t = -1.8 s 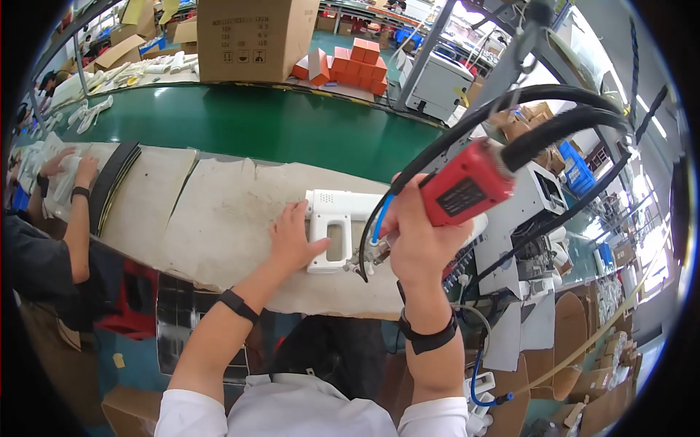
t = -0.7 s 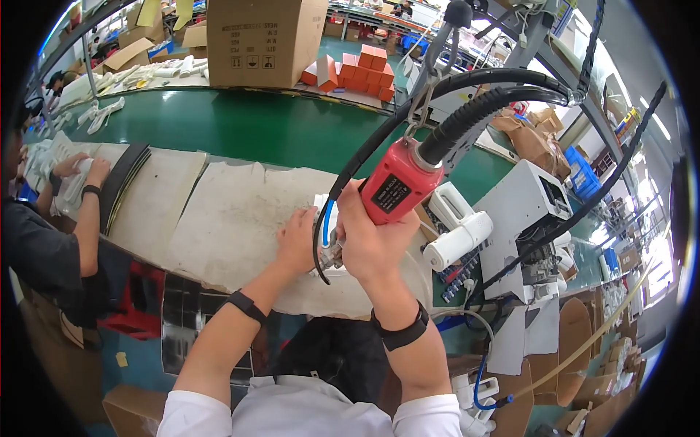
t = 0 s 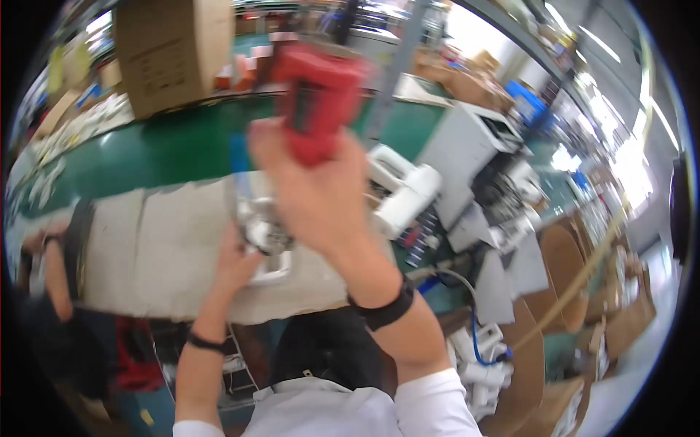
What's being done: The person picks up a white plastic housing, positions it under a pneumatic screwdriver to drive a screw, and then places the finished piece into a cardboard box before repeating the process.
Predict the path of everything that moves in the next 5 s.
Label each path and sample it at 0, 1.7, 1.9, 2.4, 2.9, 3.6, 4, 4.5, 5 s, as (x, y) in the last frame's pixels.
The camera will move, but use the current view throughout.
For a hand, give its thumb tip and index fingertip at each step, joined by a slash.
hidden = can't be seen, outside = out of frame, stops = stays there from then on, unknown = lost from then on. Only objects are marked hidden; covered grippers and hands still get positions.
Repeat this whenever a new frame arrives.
red pneumatic screwdriver: (312, 120) (288, 140) (288, 140) (288, 140) (288, 140) (288, 140) (313, 125) (363, 126) (328, 128)
white plastic housing: (402, 193) (402, 193) (402, 193) (424, 179) (386, 294) (246, 299) (243, 276) (246, 260) (251, 261)
left hand: (259, 253)/(242, 222) (268, 317)/(264, 283) (267, 317)/(264, 283) (270, 315)/(267, 282) (266, 315)/(267, 284) (216, 335)/(208, 291) (225, 309)/(208, 273) (296, 256)/(276, 210) (297, 261)/(277, 241)
right hand: (267, 137)/(283, 135) (419, 336)/(417, 318) (414, 243)/(414, 238) (416, 220)/(402, 218) (450, 354)/(414, 321) (330, 275)/(354, 216) (280, 120)/(311, 99) (323, 113)/(330, 123) (297, 119)/(302, 137)

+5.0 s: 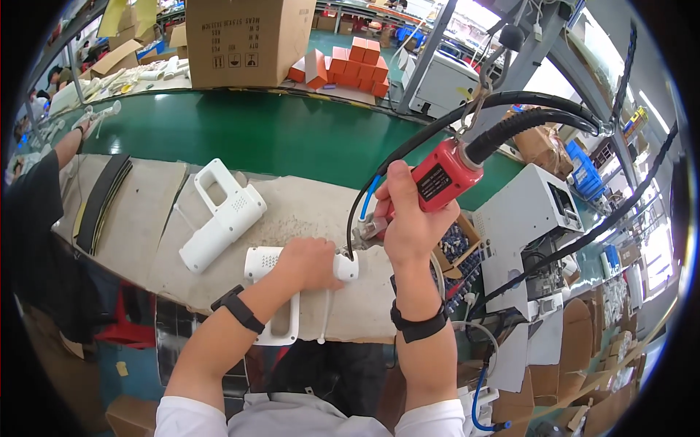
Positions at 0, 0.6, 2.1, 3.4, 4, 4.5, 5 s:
red pneumatic screwdriver: (431, 184) (468, 216) (390, 176) (391, 210) (369, 160) (340, 157) (375, 192)
white plastic housing: (290, 273) (291, 275) (333, 278) (337, 276) (343, 266) stops
left hand: (339, 287)/(322, 260) (342, 290)/(323, 264) (339, 307)/(317, 272) (344, 293)/(333, 242) (321, 283)/(301, 240) (324, 284)/(305, 248) (325, 293)/(308, 240)
right hand: (399, 161)/(395, 180) (426, 182)/(421, 195) (352, 163)/(359, 181) (356, 201)/(364, 209) (323, 143)/(329, 157) (302, 150)/(312, 166) (316, 177)/(326, 187)

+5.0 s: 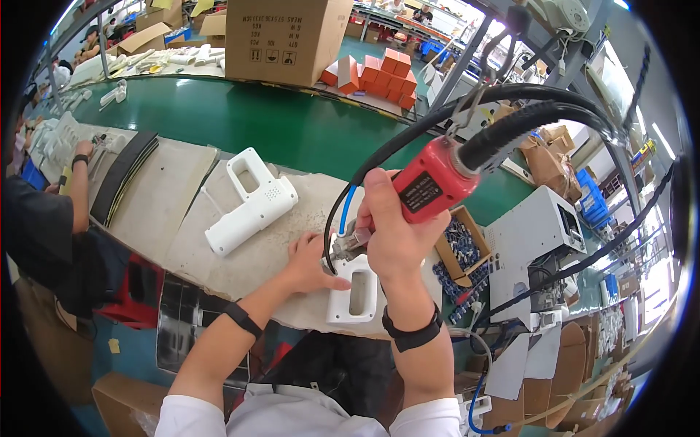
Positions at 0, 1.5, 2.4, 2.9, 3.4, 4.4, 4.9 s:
red pneumatic screwdriver: (423, 191) (512, 295) (482, 306) (381, 293) (450, 191) stops
white plastic housing: (361, 262) (367, 259) (359, 259) (374, 252) (341, 264) outside hidden
white plastic housing: (253, 206) (253, 206) (253, 206) (253, 206) (253, 206) (302, 253) (333, 278)
left hand: (344, 289)/(332, 237) (346, 299)/(324, 236) (345, 299)/(322, 236) (337, 291)/(323, 236) (312, 296)/(295, 248) (232, 239)/(231, 208) (311, 320)/(343, 278)
right hand: (375, 172)/(380, 182) (476, 276)/(478, 271) (419, 306)/(426, 293) (331, 296)/(356, 275) (420, 327)/(482, 297) outside outside

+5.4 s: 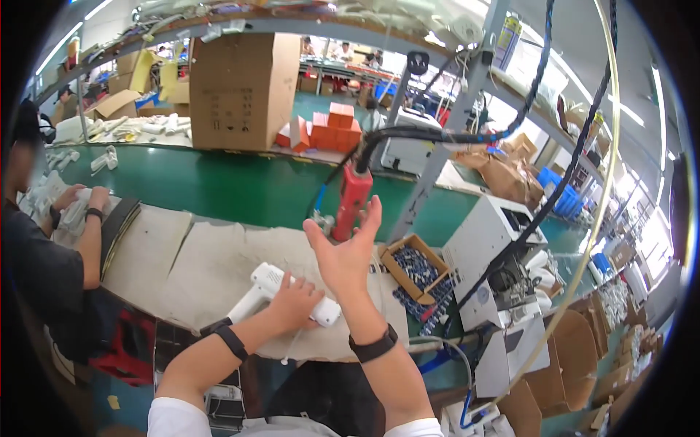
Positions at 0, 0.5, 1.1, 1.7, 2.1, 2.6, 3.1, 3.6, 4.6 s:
red pneumatic screwdriver: (351, 202) (411, 231) (415, 245) (429, 244) (436, 241) (393, 230) (372, 228) (400, 230) (366, 208)
white plastic housing: (282, 295) (275, 294) (278, 296) (275, 293) (275, 293) (278, 294) (279, 292) (278, 293) (310, 299)
left hand: (315, 321)/(320, 292) (345, 318)/(341, 285) (331, 309)/(337, 304) (331, 299)/(335, 295) (331, 292)/(335, 289) (324, 324)/(316, 294) (327, 320)/(320, 293) (327, 310)/(314, 288) (312, 322)/(302, 284)
right hand: (326, 218)/(367, 200) (382, 225)/(391, 221) (375, 238)/(380, 236) (382, 231)/(388, 227) (387, 226)/(394, 219) (365, 227)/(365, 229) (350, 228)/(351, 232) (367, 228)/(367, 229) (339, 209)/(342, 212)

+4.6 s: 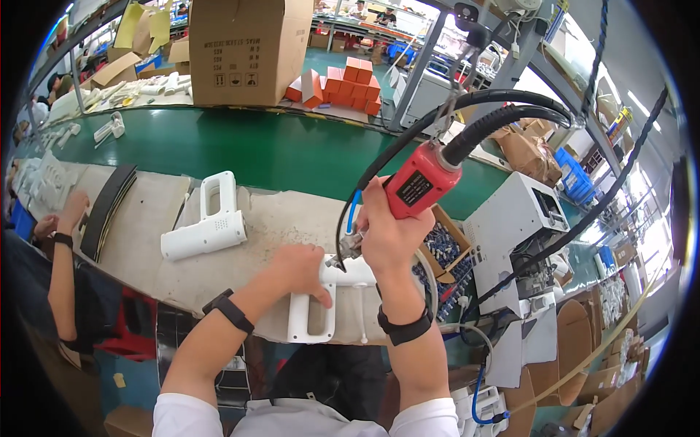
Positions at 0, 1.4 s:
red pneumatic screwdriver: (413, 186) (395, 214)
left hand: (327, 303)/(316, 258) (337, 288)/(322, 249)
right hand: (372, 181)/(375, 185) (363, 209)/(364, 214)

